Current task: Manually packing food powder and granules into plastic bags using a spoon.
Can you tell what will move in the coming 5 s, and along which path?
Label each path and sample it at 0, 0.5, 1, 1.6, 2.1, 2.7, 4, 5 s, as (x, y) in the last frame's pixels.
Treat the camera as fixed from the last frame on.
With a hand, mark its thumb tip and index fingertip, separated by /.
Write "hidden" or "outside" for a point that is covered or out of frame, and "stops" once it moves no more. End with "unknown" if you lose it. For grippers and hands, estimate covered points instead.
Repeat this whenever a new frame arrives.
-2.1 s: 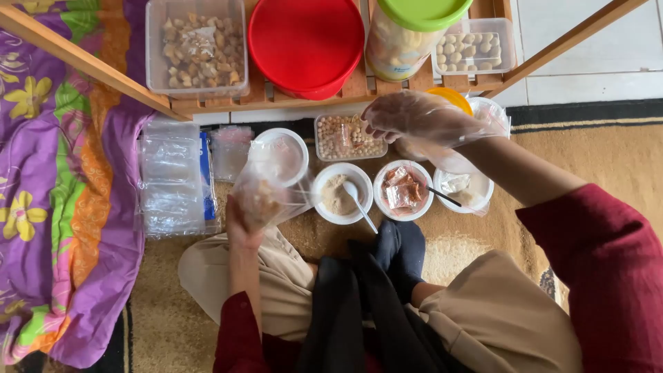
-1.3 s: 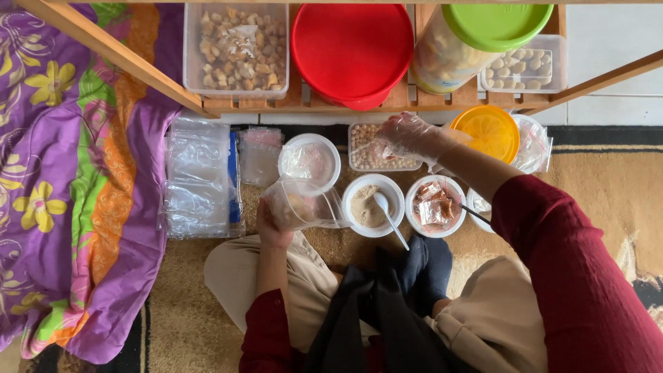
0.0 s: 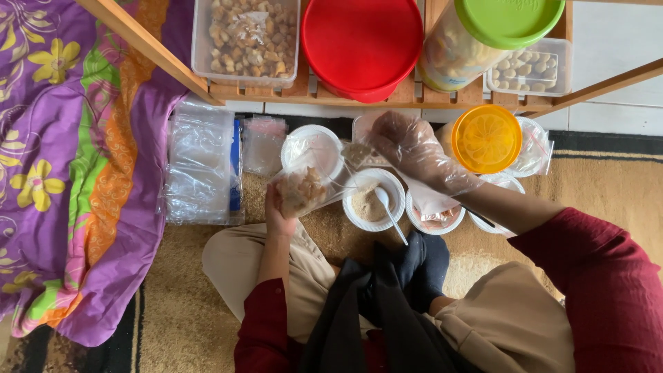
clear zip bag of snacks: (308, 191) (313, 191) (322, 193) (325, 194) (327, 195) (326, 194) (309, 186) (310, 186)
small packet of white granules: (359, 152) (351, 164) (341, 177) (340, 189) (339, 193) (334, 194) (319, 185) (320, 182)
left hand: (268, 182)/(282, 176) (280, 181)/(294, 177) (289, 182)/(302, 180) (291, 183)/(300, 179) (298, 181)/(303, 177) (292, 182)/(302, 177) (270, 180)/(285, 173) (271, 179)/(286, 170)
right hand: (369, 135)/(370, 137) (361, 153)/(345, 139) (353, 178)/(334, 180) (362, 202)/(352, 206) (363, 205)/(352, 205) (376, 191)/(362, 187) (384, 153)/(390, 148) (404, 131)/(399, 130)

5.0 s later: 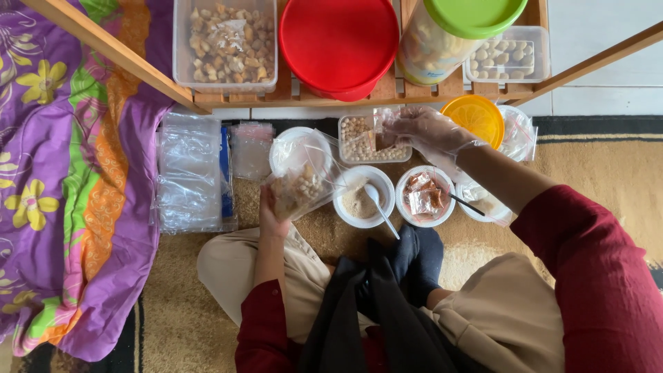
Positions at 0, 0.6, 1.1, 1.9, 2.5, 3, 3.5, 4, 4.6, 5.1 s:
clear zip bag of snacks: (300, 188) (297, 188) (298, 189) (299, 189) (301, 190) (346, 204) (367, 210) (374, 214) (377, 216) (378, 217)
small sachet of red-brown powder: (385, 135) (476, 113) (462, 133) (456, 133) (452, 132) (412, 178) (411, 203) (396, 214) (399, 216) (401, 214)
left hand: (261, 183)/(276, 173) (261, 181)/(270, 175) (261, 181)/(266, 178) (262, 182)/(270, 178) (265, 183)/(271, 177) (305, 200)/(320, 191) (325, 201)/(337, 201) (330, 207)/(339, 195) (337, 210)/(346, 198) (340, 209)/(347, 200)
right hand: (385, 126)/(381, 125) (462, 113)/(465, 109) (448, 146)/(448, 142) (444, 147)/(447, 143) (450, 141)/(451, 137) (425, 165)/(414, 169) (421, 195)/(414, 207) (431, 202)/(409, 192) (419, 211)/(407, 208) (413, 209)/(407, 207)

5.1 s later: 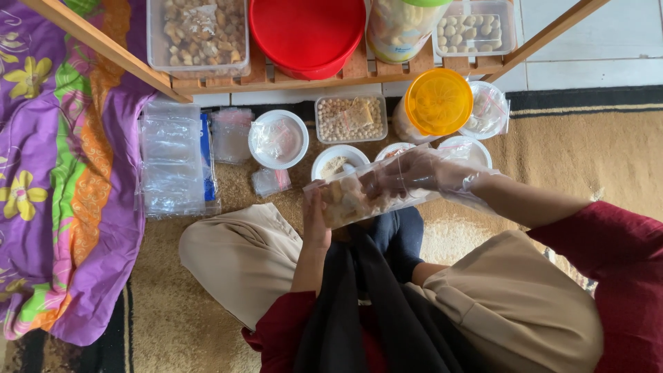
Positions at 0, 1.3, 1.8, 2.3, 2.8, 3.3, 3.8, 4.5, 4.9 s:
clear zip bag of snacks: (352, 195) (347, 193) (340, 186) (270, 186) (275, 186) (272, 179) (276, 179) (276, 177) (271, 179)
small sachet of red-brown powder: (368, 185) (356, 187) (346, 177) (262, 171) hidden hidden hidden hidden hidden
small sachet of beige powder: (358, 114) (358, 114) (358, 114) (358, 114) (358, 117) (359, 117) (433, 74) (434, 96) (432, 93)
left hand: (313, 187)/(322, 179) (304, 183)/(314, 175) (313, 197)/(300, 168) (239, 172)/(255, 154) (248, 183)/(255, 166) (242, 171)/(256, 157) (249, 191)/(258, 176) (242, 165)/(255, 188) (241, 178)/(253, 180)
right hand: (380, 182)/(376, 181) (393, 183)/(369, 185) (398, 161)/(373, 159) (379, 106)/(370, 108) (351, 135)/(344, 114) (357, 124)/(360, 131) (443, 63)/(441, 68) (435, 109)/(434, 109) (428, 114)/(435, 104)

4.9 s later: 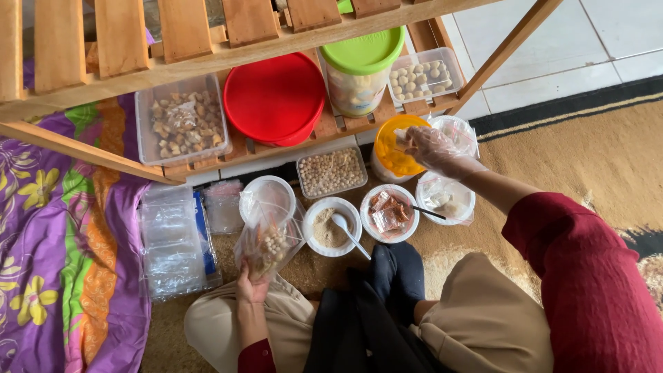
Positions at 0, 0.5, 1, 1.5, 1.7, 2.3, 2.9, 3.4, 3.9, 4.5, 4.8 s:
clear zip bag of snacks: (267, 245) (268, 244) (280, 242) (320, 221) (331, 231) (350, 237) (348, 243) (362, 237) (365, 239) (345, 231) (358, 240)
small sachet of red-brown powder: hidden hidden hidden (311, 215) (330, 222) (352, 228) hidden hidden hidden hidden hidden
small sachet of beige powder: (403, 138) (400, 138) (395, 134) (359, 179) (368, 209) (364, 232) (360, 235) (361, 233) (371, 224) (352, 208) hidden
left hand: (239, 249)/(251, 249) (236, 246)/(249, 254) (251, 255)/(261, 251) (296, 251)/(275, 232) (314, 257)/(285, 235) (327, 255)/(309, 235) (332, 255)/(312, 230) (332, 252)/(317, 231) (337, 254)/(322, 234) (321, 253)/(308, 237) (327, 272)/(326, 250)
right hand: (405, 157)/(409, 146) (398, 152)/(401, 147) (384, 141)/(387, 145) (368, 150)/(364, 157) (382, 189)/(375, 192) (399, 220)/(378, 225) (413, 219)/(384, 215) (388, 209)/(367, 218) (400, 212)/(380, 213) (383, 217)/(387, 157) (401, 225)/(382, 161)

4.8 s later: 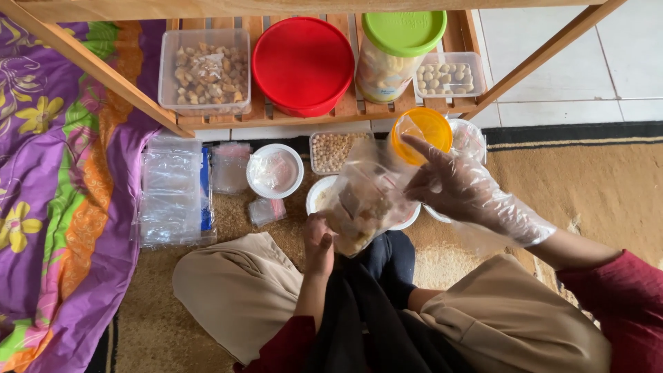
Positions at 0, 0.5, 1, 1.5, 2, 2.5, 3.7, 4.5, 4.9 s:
clear zip bag of snacks: (365, 207) (397, 213) (387, 192) (421, 135) (427, 135) (419, 170) (415, 183) (417, 187) (426, 186)
left hand: (328, 234)/(328, 216) (348, 202)/(368, 191) (367, 159)/(391, 151) (421, 93)/(441, 87) (431, 130)/(434, 109) (436, 133)/(440, 132) (424, 149)/(428, 151) (410, 154)/(414, 157) (413, 175)/(418, 169)
right hand: (411, 197)/(404, 132) (408, 196)/(393, 152) (412, 181)/(399, 164) (451, 133)/(448, 115) (453, 129)/(446, 126) (462, 158)/(451, 152) (463, 158)/(462, 156) (462, 171)/(463, 148) (459, 169)/(467, 162)

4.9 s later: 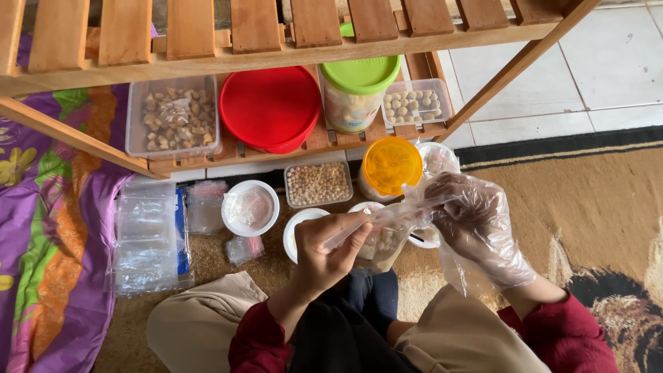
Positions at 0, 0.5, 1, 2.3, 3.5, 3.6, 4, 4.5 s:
clear zip bag of snacks: (381, 234) (383, 243) (385, 247) (358, 262) (356, 245) (354, 245) (350, 253) (330, 256)
left hand: (367, 225)/(372, 218) (375, 231)/(376, 224) (378, 235)/(379, 230) (359, 234)/(364, 233) (355, 229)/(354, 237) (357, 232)/(350, 237) (344, 234)/(338, 241) (304, 241)/(303, 242)
right hand: (412, 215)/(421, 207) (397, 223)/(406, 195) (398, 231)/(396, 194) (375, 239)/(379, 238) (351, 239)/(358, 228) (352, 242)/(354, 235) (355, 240)/(364, 241) (368, 244)/(376, 247)

